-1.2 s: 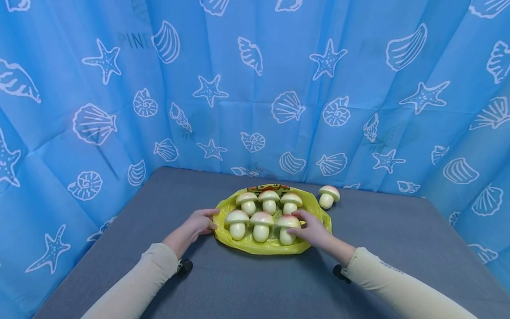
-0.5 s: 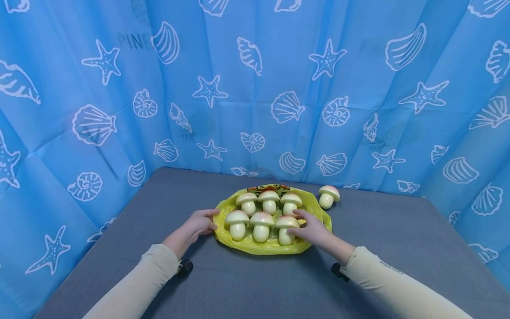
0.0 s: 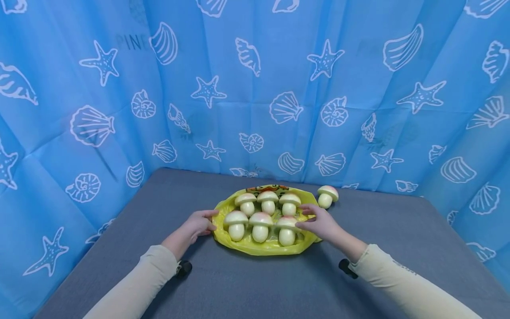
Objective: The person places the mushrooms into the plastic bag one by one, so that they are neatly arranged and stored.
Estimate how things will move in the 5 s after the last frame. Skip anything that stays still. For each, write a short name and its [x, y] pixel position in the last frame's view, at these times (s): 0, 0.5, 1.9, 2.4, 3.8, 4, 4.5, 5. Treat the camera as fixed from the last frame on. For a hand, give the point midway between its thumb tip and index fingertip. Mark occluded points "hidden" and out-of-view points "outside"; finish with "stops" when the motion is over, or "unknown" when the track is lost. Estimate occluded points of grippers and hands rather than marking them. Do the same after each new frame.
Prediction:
right hand: [301, 217] [294, 224] [328, 192] [332, 193] [334, 193] [336, 193] [340, 194] [341, 193]

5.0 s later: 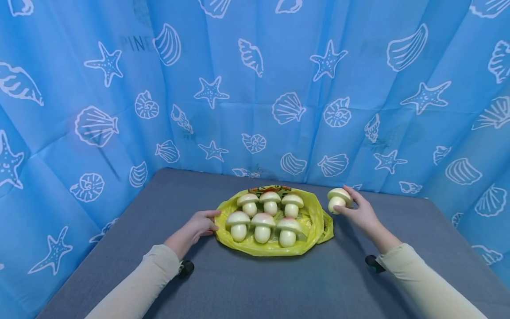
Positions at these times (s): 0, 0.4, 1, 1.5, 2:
white toy mushroom with pinkish cap: [339, 200] [338, 202] [333, 207] [322, 210] hidden
right hand: [344, 194] [344, 199] [339, 203] [326, 209] unknown

